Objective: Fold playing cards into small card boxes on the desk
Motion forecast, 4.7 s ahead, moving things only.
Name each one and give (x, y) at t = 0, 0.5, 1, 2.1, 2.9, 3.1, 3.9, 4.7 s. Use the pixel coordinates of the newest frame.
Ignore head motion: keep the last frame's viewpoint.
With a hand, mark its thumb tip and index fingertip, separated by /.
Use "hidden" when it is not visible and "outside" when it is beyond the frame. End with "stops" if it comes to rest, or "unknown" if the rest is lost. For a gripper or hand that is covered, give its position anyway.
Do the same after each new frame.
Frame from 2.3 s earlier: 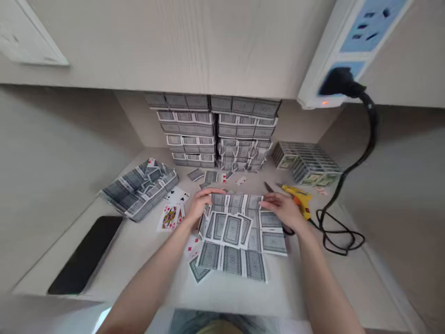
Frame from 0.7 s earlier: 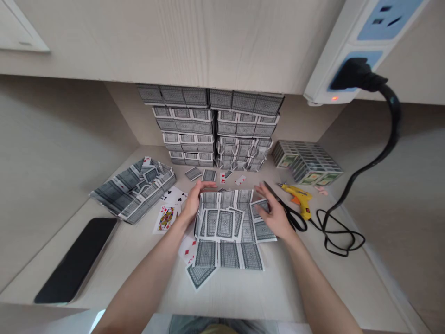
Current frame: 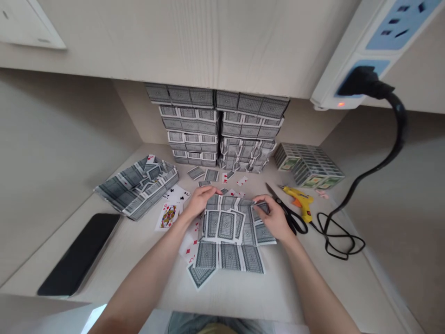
unfinished playing-card box: (232, 231) (233, 233) (235, 237) (238, 231) (235, 228) (233, 227) (220, 229) (218, 233)
red diamonds playing card: (227, 225) (229, 228) (232, 230) (234, 226) (236, 217) (248, 204) (255, 194) (255, 192)
left hand: (217, 190)/(221, 194) (220, 202)/(223, 198) (224, 204)/(227, 201) (222, 199)/(223, 198) (218, 197)/(220, 192) (214, 197)/(217, 191) (207, 193)/(210, 188) (240, 204)/(236, 196)
right hand: (257, 207)/(254, 202) (252, 203)/(247, 193) (242, 205)/(241, 204) (245, 196)/(245, 188) (240, 224)/(243, 209) (252, 206)/(256, 211) (259, 198)/(258, 193) (258, 197)/(258, 197)

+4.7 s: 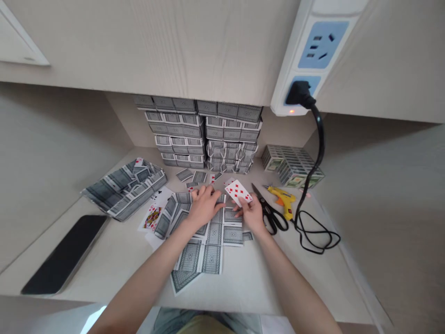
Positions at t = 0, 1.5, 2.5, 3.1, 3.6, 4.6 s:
red diamonds playing card: (238, 192) (230, 202) (230, 198) (232, 193) (231, 199) (231, 199)
left hand: (224, 204)/(221, 197) (214, 195)/(216, 196) (213, 194)/(215, 196) (211, 194)/(214, 196) (211, 193)/(214, 196) (214, 197)/(218, 195)
right hand: (240, 197)/(241, 198) (235, 201)/(237, 210) (237, 195)/(238, 202) (237, 193)/(244, 199) (236, 199)/(240, 206) (236, 198)/(237, 204)

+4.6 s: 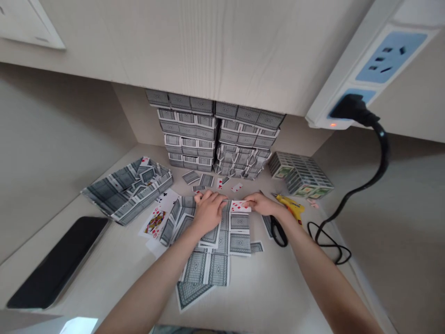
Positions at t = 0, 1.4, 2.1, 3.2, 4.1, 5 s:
red diamonds playing card: (240, 206) (236, 204) (229, 207) (226, 204) (229, 205) (230, 204)
right hand: (246, 205)/(246, 212) (236, 208)/(241, 209) (226, 222)/(226, 208) (232, 208)/(230, 210) (228, 206)/(228, 208) (247, 200)/(253, 204)

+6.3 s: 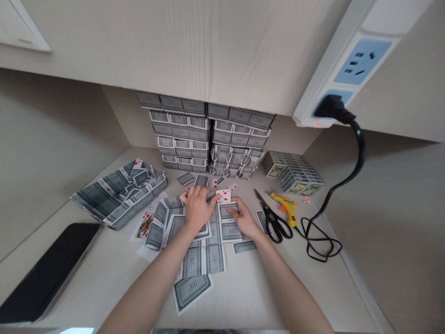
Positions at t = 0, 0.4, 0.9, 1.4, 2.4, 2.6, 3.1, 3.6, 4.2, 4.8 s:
unfinished playing-card box: (198, 231) (198, 231) (198, 230) (198, 229) (198, 229) (198, 229) (199, 229) (200, 231) (212, 225) (206, 210)
red diamonds playing card: (222, 197) (227, 194) (226, 193) (225, 192) hidden hidden hidden (220, 195) (239, 195) hidden
left hand: (218, 196)/(210, 196) (223, 203)/(232, 190) (222, 204)/(233, 193) (217, 202)/(231, 189) (226, 200)/(224, 193) (222, 197)/(223, 191) (218, 195)/(219, 185) (226, 209)/(223, 212) (256, 261)/(245, 239) (206, 235)/(224, 223)
right hand: (228, 209)/(227, 204) (228, 207)/(226, 203) (225, 214)/(226, 198) (227, 210)/(225, 199) (234, 199)/(225, 197) (233, 199)/(224, 197) (229, 207)/(223, 200) (230, 201)/(232, 207) (244, 199)/(241, 202) (238, 226)/(236, 218)

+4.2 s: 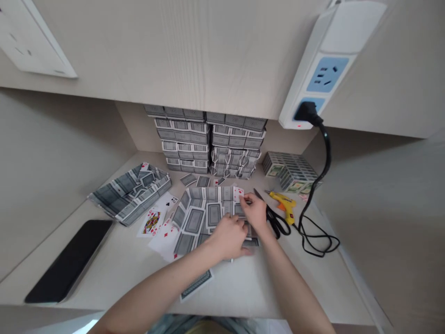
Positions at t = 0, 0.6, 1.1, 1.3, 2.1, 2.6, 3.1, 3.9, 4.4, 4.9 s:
unfinished playing-card box: (212, 222) (206, 207) (199, 195) (198, 196) (200, 198) (200, 198) (198, 198) stops
left hand: (253, 255)/(243, 235) (205, 230)/(222, 219) (203, 226)/(208, 212) (209, 222)/(205, 217) (207, 211)/(202, 214) (199, 206)/(195, 217) (210, 216)/(203, 220) stops
right hand: (242, 198)/(240, 201) (235, 221)/(233, 214) (216, 210)/(215, 215) (217, 209)/(217, 216) (222, 214)/(221, 216) (218, 212)/(222, 214) (225, 220)/(221, 226) (222, 219)/(220, 224) (218, 219)/(214, 219) (219, 217)/(219, 222)

